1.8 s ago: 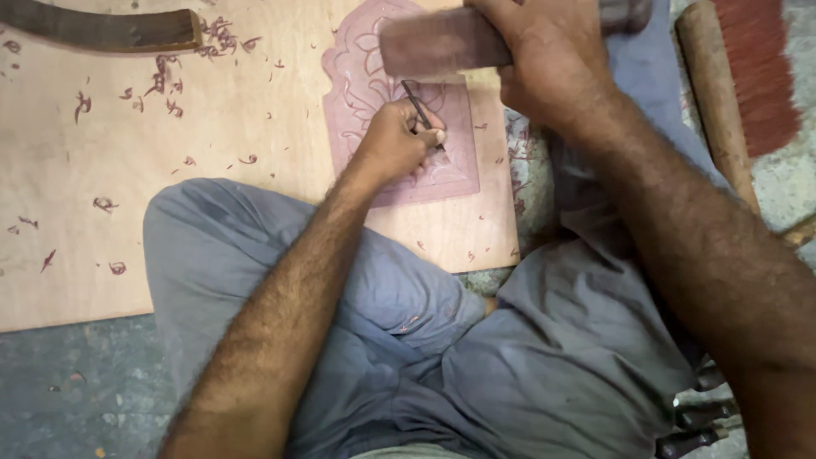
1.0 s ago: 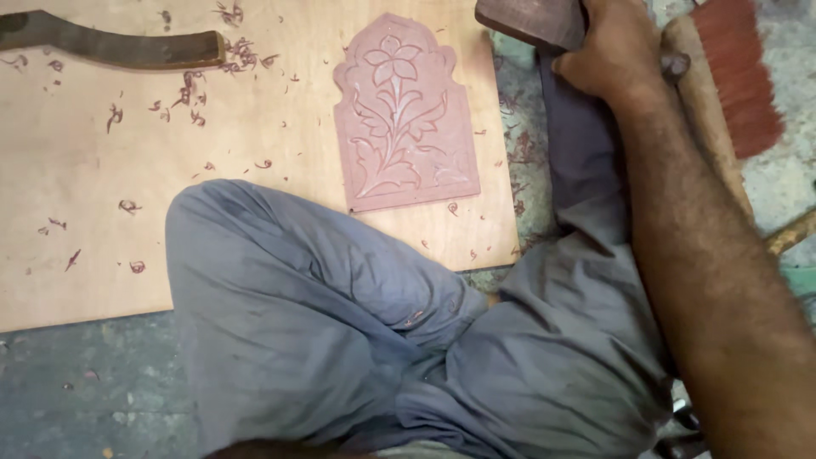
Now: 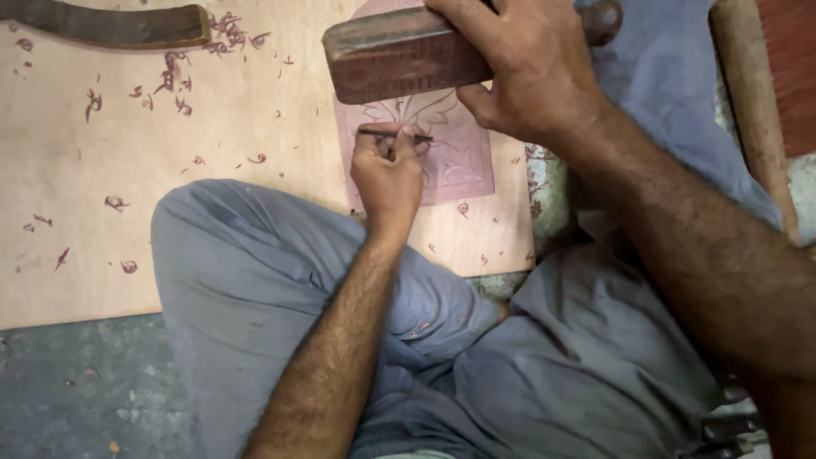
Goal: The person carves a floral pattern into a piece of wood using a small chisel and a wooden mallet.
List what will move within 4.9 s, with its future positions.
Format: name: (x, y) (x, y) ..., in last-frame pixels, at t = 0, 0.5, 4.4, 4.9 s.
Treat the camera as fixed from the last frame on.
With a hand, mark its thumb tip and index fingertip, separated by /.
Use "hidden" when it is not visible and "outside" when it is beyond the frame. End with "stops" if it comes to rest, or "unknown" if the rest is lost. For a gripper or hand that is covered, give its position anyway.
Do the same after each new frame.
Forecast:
wooden mallet: (446, 51) (413, 63) (466, 29) (471, 27)
small thin metal chisel: (395, 134) (401, 133) (429, 125) (430, 125)
left hand: (406, 131)/(401, 129) (410, 130)/(408, 123) (443, 135)/(446, 135) (448, 136)/(450, 138)
right hand: (468, 83)/(443, 2) (446, 80)/(408, 26) (498, 48)/(466, 6) (486, 48)/(477, 4)

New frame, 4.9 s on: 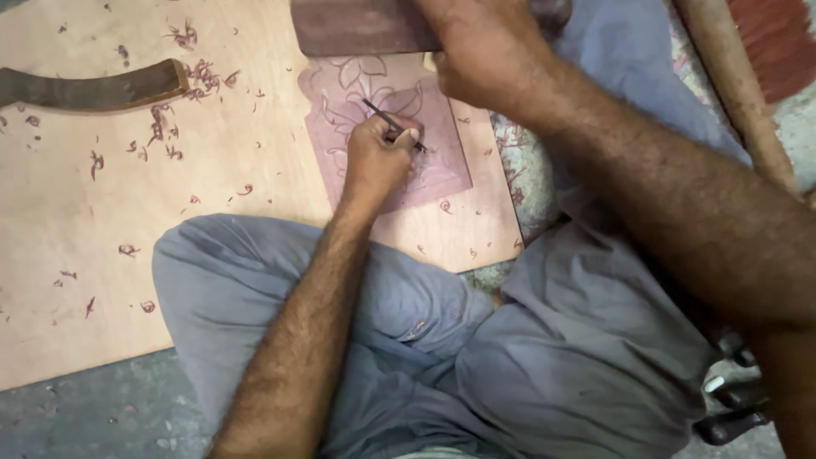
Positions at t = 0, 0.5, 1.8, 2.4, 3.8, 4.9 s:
wooden mallet: (398, 26) (420, 28) (448, 20) (494, 61) (479, 73) (443, 76)
small thin metal chisel: (394, 125) (400, 124) (430, 157) (408, 107) (418, 115) (413, 118)
left hand: (413, 132)/(416, 134) (418, 132)/(419, 134) (426, 149)/(422, 166) (409, 116)/(408, 108) (416, 127)/(422, 119) (413, 123)/(415, 123)
right hand: (418, 42)/(398, 2) (449, 52)/(409, 8) (468, 64)/outside (481, 97)/(489, 37) (468, 99)/(475, 50) (464, 111)/(445, 44)

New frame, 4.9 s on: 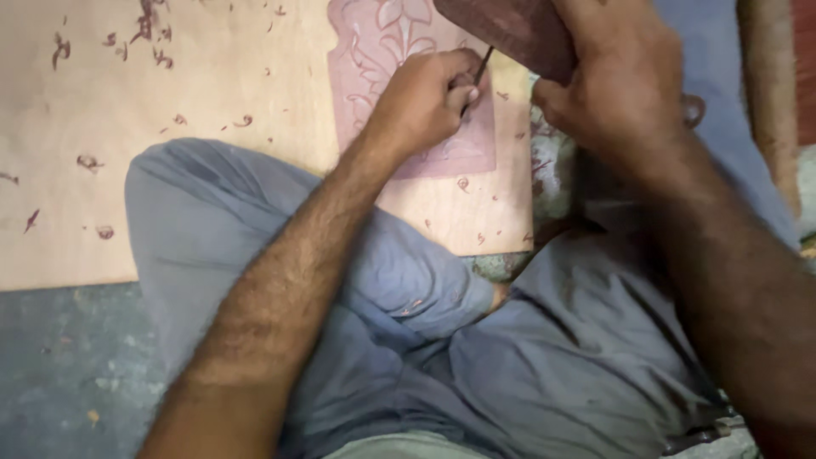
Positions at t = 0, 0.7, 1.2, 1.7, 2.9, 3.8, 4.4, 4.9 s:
wooden mallet: (535, 36) (533, 13) (507, 13) (501, 14) (594, 21) (550, 44) (557, 34) (548, 23)
small thin metal chisel: (477, 79) (465, 68) (461, 77) (454, 92) (480, 67) (484, 79) (479, 65) (459, 78)
left hand: (475, 85)/(477, 85) (463, 88)/(466, 85) (458, 87)/(464, 90) (458, 96)/(462, 95) (474, 88)/(484, 83) (476, 91)/(485, 88) (474, 90)/(474, 88) (452, 93)/(462, 92)
right hand: (543, 82)/outside (529, 61)/outside (515, 64)/outside (521, 66)/outside (579, 72)/outside (553, 100)/outside (554, 94)/outside (548, 84)/outside

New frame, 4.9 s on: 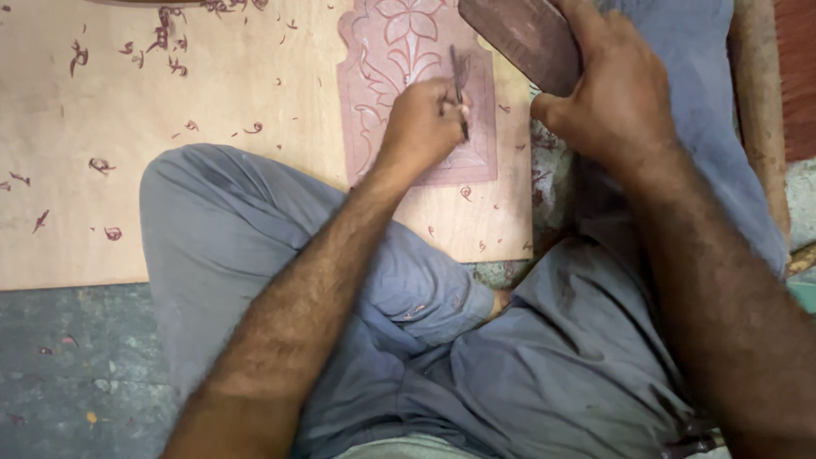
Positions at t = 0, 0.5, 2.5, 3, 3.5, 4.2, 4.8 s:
wooden mallet: (542, 45) (532, 12) (548, 23) (546, 28) (549, 31) (569, 39) (568, 29)
small thin metal chisel: (459, 94) (437, 89) (457, 93) (465, 91) (471, 94) (448, 69) (446, 89)
left hand: (452, 108)/(462, 107) (449, 97)/(446, 96) (461, 109)/(459, 107) (462, 107)/(464, 113) (472, 113)/(468, 120) (459, 90)/(457, 100) (451, 94)/(452, 95)
right hand: (542, 100)/outside (538, 45)/outside (546, 59)/(567, 17) (553, 64)/(570, 18) (564, 73)/(565, 16) (568, 84)/outside (589, 77)/outside

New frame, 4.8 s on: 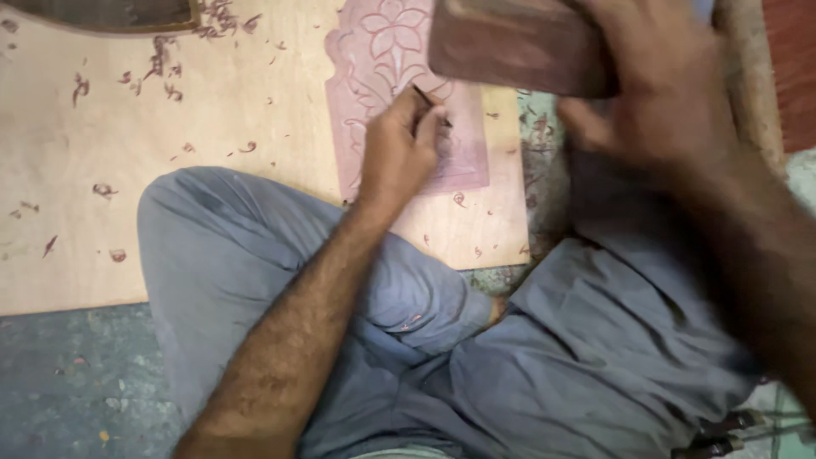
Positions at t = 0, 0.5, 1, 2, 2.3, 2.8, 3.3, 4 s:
wooden mallet: (548, 48) (596, 175) (592, 156) (582, 165) (483, 273) (498, 253) (512, 239) (521, 195)
small thin metal chisel: (432, 106) (474, 180) (481, 178) (408, 131) (444, 174) (444, 186) (444, 187) (381, 69)
left hand: (437, 111)/(439, 111) (464, 190)/(482, 156) (471, 176)/(484, 147) (401, 119)/(418, 97) (432, 175)/(460, 157) (431, 185)/(465, 167) (436, 182)/(462, 168) (401, 65)/(411, 45)
right hand: (574, 96)/outside (606, 181)/(573, 153) (617, 162)/(586, 116) (600, 191)/(589, 118) (510, 297)/(482, 237) (524, 287)/(499, 219) (538, 257)/(518, 198) (537, 238)/(538, 165)

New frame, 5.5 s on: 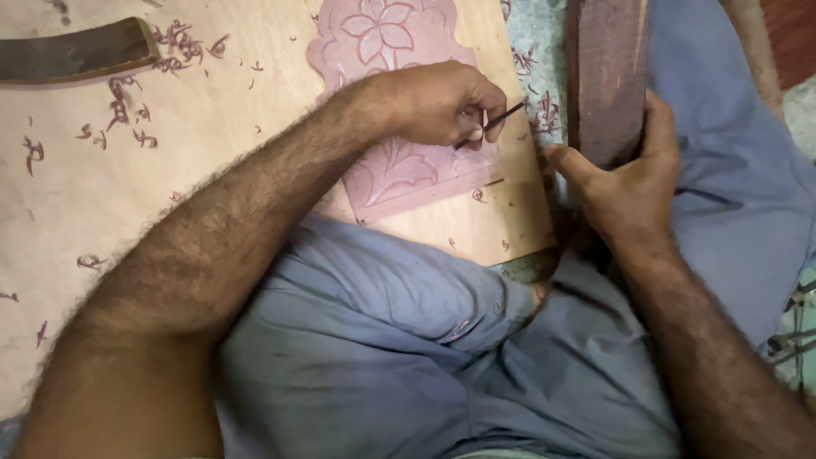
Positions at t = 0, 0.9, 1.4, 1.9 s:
wooden mallet: (607, 96) (614, 119) (612, 114) (595, 93)
small thin metal chisel: (491, 125) (501, 139) (504, 125) (486, 108)
right hand: (553, 147)/(621, 95) (550, 174)/(645, 112) (552, 167)/(637, 100) (547, 150)/(621, 69)

